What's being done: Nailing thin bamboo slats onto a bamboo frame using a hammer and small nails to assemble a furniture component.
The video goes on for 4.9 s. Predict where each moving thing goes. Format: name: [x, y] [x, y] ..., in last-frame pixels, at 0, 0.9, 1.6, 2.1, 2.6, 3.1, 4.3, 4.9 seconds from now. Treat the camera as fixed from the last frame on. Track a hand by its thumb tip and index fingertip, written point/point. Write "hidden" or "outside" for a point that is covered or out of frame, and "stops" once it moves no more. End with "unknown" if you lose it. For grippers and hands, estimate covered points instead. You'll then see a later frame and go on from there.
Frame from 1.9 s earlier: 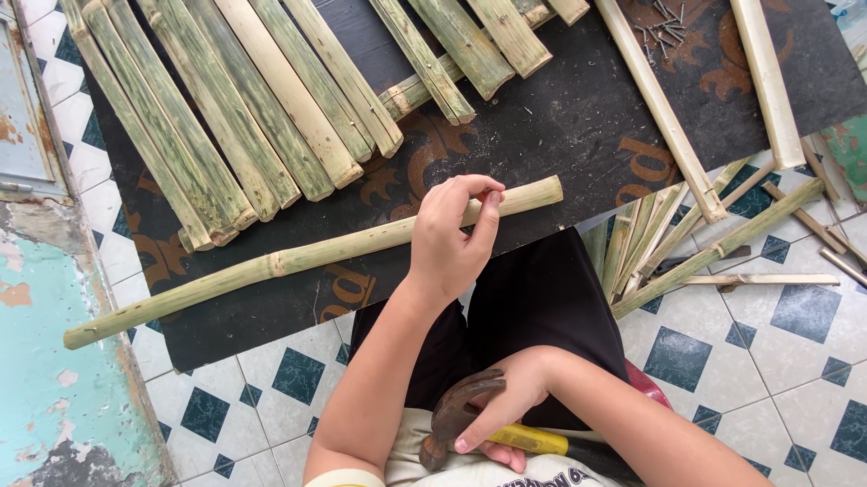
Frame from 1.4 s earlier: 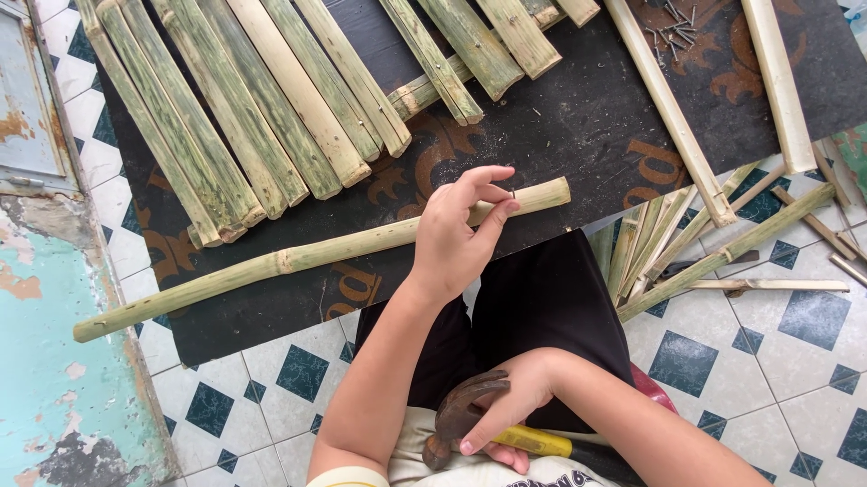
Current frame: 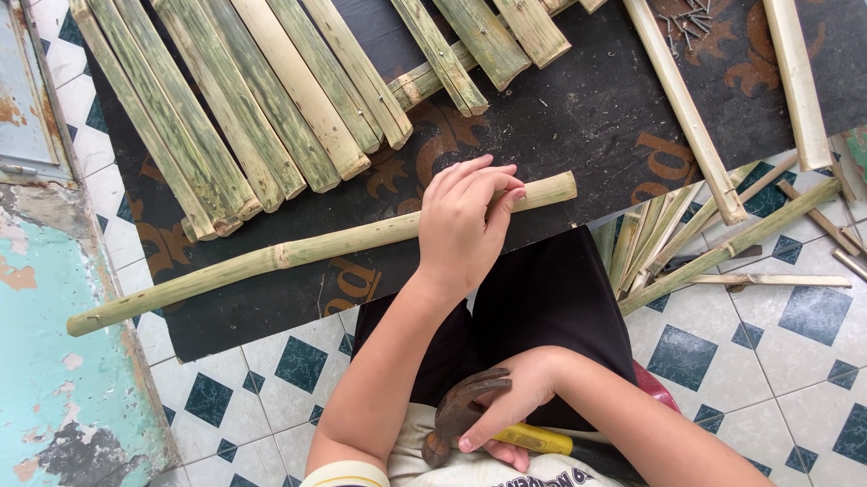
claw hammer with yellow and black handle: [511, 432] [512, 431] [510, 432] [512, 430] [511, 431] [511, 432] [513, 437] [540, 413]
right hand: [465, 442]/[484, 455] [465, 444]/[490, 455] [463, 443]/[494, 454] [465, 442]/[493, 452] [463, 443]/[498, 454] [462, 445]/[504, 455] [472, 452]/[498, 456] [529, 419]/[511, 435]

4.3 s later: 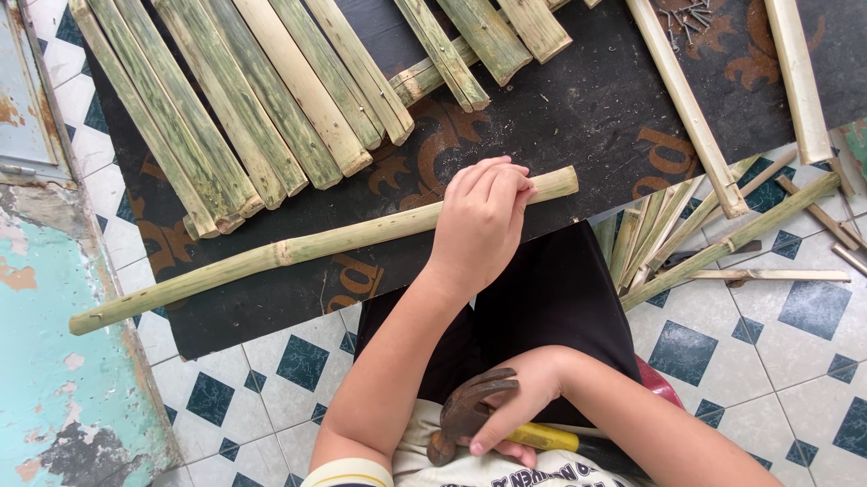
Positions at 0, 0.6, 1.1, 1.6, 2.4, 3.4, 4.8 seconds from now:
claw hammer with yellow and black handle: [516, 432] [545, 407] [737, 375] [600, 354] [700, 427] [653, 383] [617, 297]
right hand: [475, 447]/[501, 451] [534, 413]/[515, 430] [843, 378]/[763, 297] [632, 345]/[558, 329] [841, 483]/[660, 400] [722, 377]/[619, 363] [562, 228]/[564, 198]

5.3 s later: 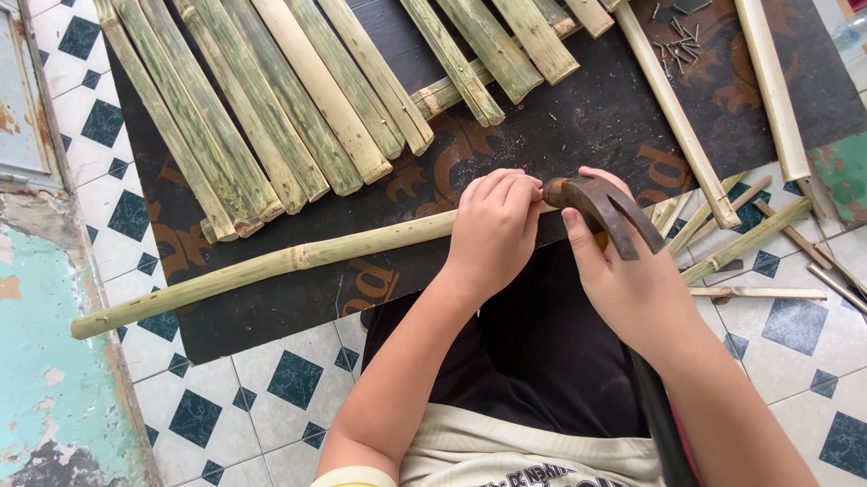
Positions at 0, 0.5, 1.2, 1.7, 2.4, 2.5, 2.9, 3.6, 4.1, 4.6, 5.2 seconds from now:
right hand: [573, 219]/[574, 192] [572, 224]/[577, 191] [564, 231]/[565, 199] [567, 236]/[564, 201] [574, 244]/[569, 212] [577, 239]/[578, 200] [565, 241]/[568, 198] [565, 240]/[580, 184] stops

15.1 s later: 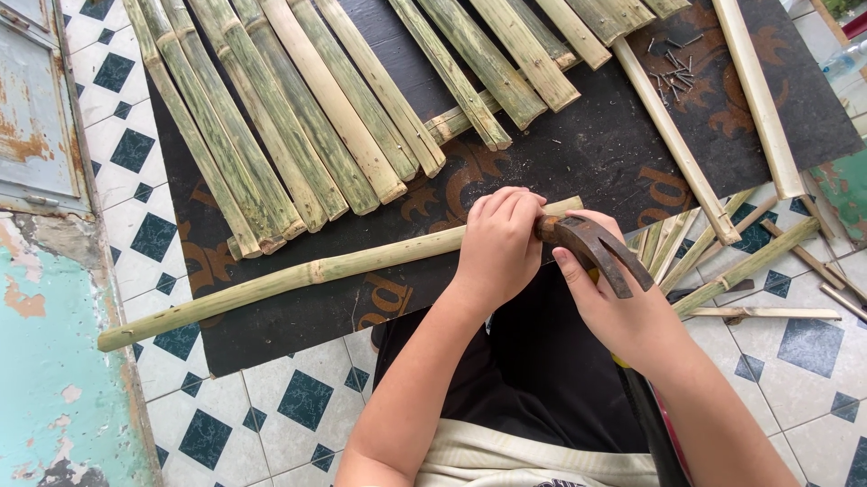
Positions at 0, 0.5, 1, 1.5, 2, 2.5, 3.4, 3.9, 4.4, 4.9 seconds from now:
claw hammer with yellow and black handle: [612, 304] [604, 315] [604, 340] [619, 312] [623, 310] [621, 305] stops
left hand: [531, 234]/[542, 210] [535, 230]/[541, 211] [539, 218]/[542, 210] [538, 219]/[541, 218] [541, 222]/[544, 221] [539, 219]/[545, 220] [541, 216]/[543, 219] [543, 216]/[543, 218] [540, 218]/[544, 217] [537, 222]/[545, 218]
right hand: [562, 257]/[564, 220] [548, 275]/[551, 231] [545, 300]/[542, 259] [568, 265]/[579, 226] [564, 248]/[580, 215] [573, 236]/[581, 212] [566, 239]/[579, 217] stops

